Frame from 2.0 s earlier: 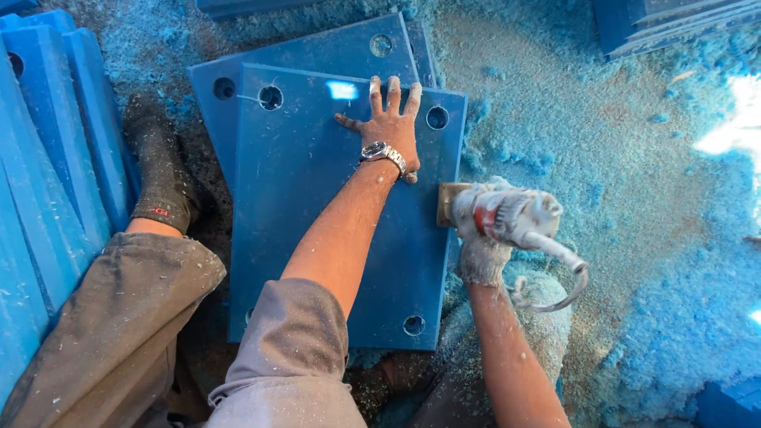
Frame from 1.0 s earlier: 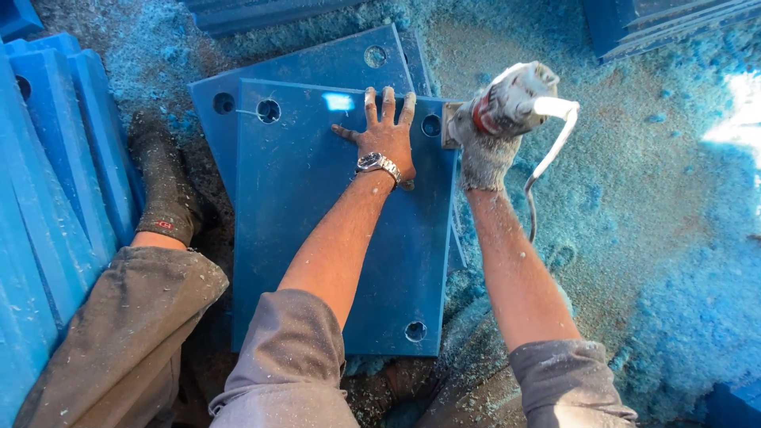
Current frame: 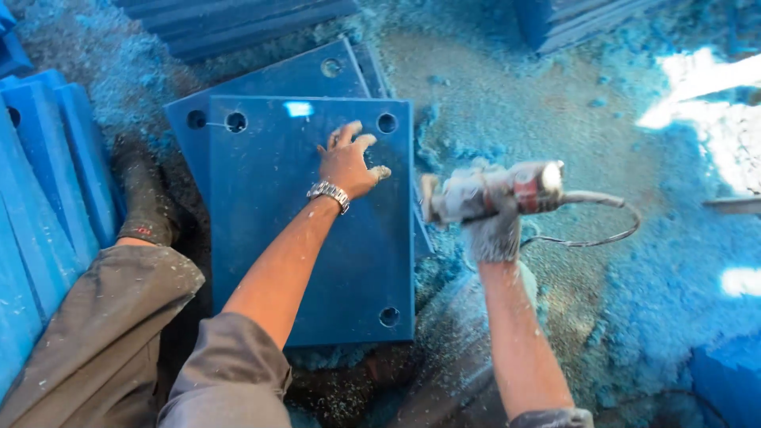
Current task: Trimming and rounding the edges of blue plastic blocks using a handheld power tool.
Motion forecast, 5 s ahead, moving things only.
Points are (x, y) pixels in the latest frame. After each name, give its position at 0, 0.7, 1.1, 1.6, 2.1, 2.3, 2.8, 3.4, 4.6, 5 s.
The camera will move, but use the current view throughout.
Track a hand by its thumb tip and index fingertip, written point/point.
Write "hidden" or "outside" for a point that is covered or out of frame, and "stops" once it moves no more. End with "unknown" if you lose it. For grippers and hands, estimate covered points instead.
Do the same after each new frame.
red and silver handheld trim router: (497, 193) (534, 332) (585, 328) (591, 351) (589, 365) (569, 355) stops
blue plastic block with four holes: (313, 220) (313, 220) (313, 220) (313, 220) (313, 220) (313, 220) (300, 244) (295, 221) outside outside
left hand: (386, 179)/(375, 139) (575, 310)/(575, 269) (563, 314)/(554, 268) (445, 310)/(432, 283) (428, 298)/(415, 276) (409, 289)/(392, 270) (242, 260)/(209, 254) (174, 228)/(202, 257) outside unknown
right hand: (494, 188)/(489, 193) (580, 337)/(544, 299) (612, 331)/(575, 310) (582, 351)/(582, 340) (589, 372)/(615, 369) (575, 338)/(585, 325) (387, 340)/(402, 320) (383, 307)/(394, 285) outside outside

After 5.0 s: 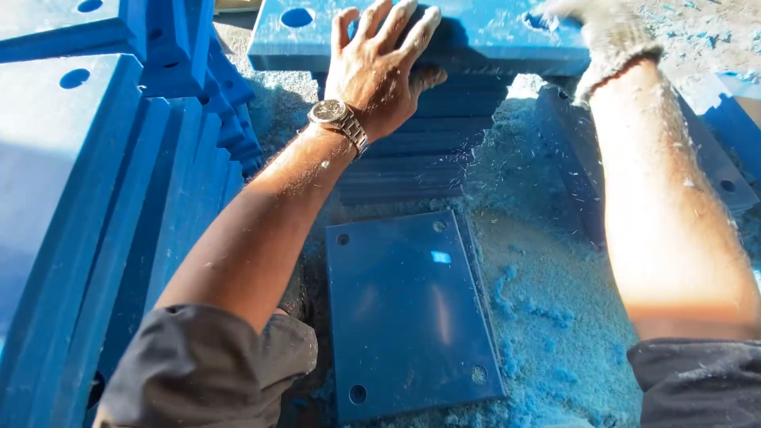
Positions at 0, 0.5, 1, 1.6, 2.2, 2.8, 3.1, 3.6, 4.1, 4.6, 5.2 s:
blue plastic block with four holes: (407, 313) (407, 313) (407, 313) (407, 313) (407, 313) (394, 303) (410, 285) (399, 308) stops
blue plastic block with four holes: (719, 160) (719, 160) (719, 160) (719, 160) (719, 160) (719, 160) (719, 160) (719, 160) (682, 132) (674, 217) (611, 337)
left hand: (439, 74)/(435, 16) (415, 17)/(401, 16) (469, 87)/(467, 53) (478, 359)/(480, 299) (483, 360)/(486, 300) (344, 247)/(302, 240) (358, 246)/(315, 225) (394, 264)/(375, 241) (489, 303)/(482, 292) (501, 227)/(484, 219) (450, 262)/(444, 266)
right hand: (550, 29)/(546, 31) (439, 311)/(451, 283) (441, 333)/(448, 285) (556, 245)/(581, 221) (597, 232)/(631, 203) (533, 266)/(546, 247) (453, 289)/(472, 278) (533, 245)/(534, 261) (619, 191)/(611, 204) (682, 342)/(667, 347) outside

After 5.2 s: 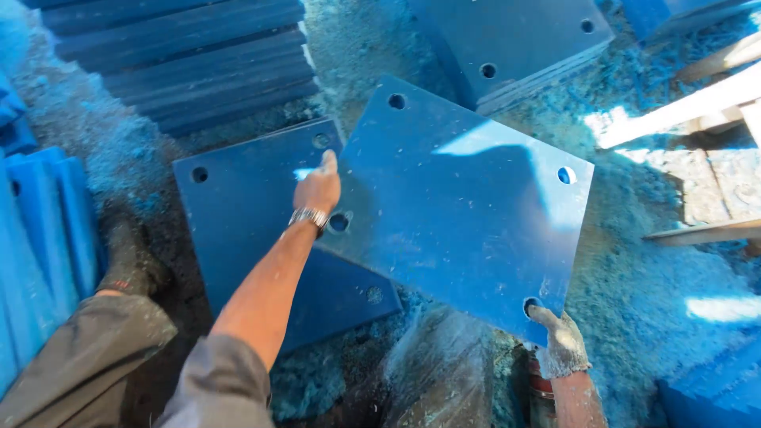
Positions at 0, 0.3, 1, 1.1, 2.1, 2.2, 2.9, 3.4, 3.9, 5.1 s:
red and silver handheld trim router: (541, 386) (541, 386) (541, 386) (541, 386) (571, 389) (576, 387) (572, 383) (572, 384) (595, 363) (428, 300)
blue plastic block with four holes: (458, 204) (354, 249) (279, 283) (268, 291) (285, 283) stops
left hand: (328, 159)/(329, 165) (204, 265)/(228, 292) (177, 312)/(165, 331) (202, 301)/(165, 310) (389, 355)/(400, 333) (393, 357)/(403, 334) (376, 399)/(378, 389) (407, 367)/(404, 354) (396, 340)/(389, 332) (636, 396)/(635, 346)
right hand: (540, 314)/(535, 304) (469, 300)/(467, 287) (391, 325)/(416, 310) (394, 324)/(418, 311) outside outside (553, 423)/(582, 421) (561, 411)/(578, 401) outside/(599, 412) (508, 327)/(494, 304)

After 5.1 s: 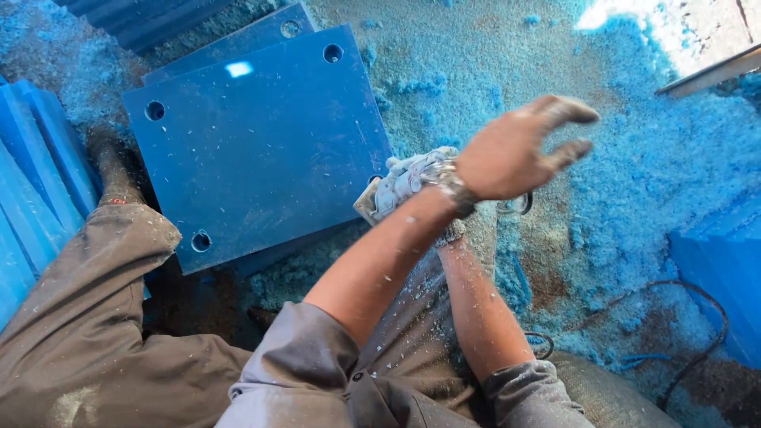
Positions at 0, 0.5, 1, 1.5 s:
red and silver handheld trim router: (414, 184) (460, 163) (446, 172) (443, 166)
blue plastic block with four holes: (262, 145) (262, 145) (260, 147) (252, 126)
left hand: (582, 153)/(584, 115) (411, 158)/(406, 147) (349, 213)/(375, 188) (378, 186)/(375, 159)
right hand: (479, 161)/(466, 147) (450, 156)/(449, 145) (435, 172)/(451, 144) (429, 168)/(444, 146)

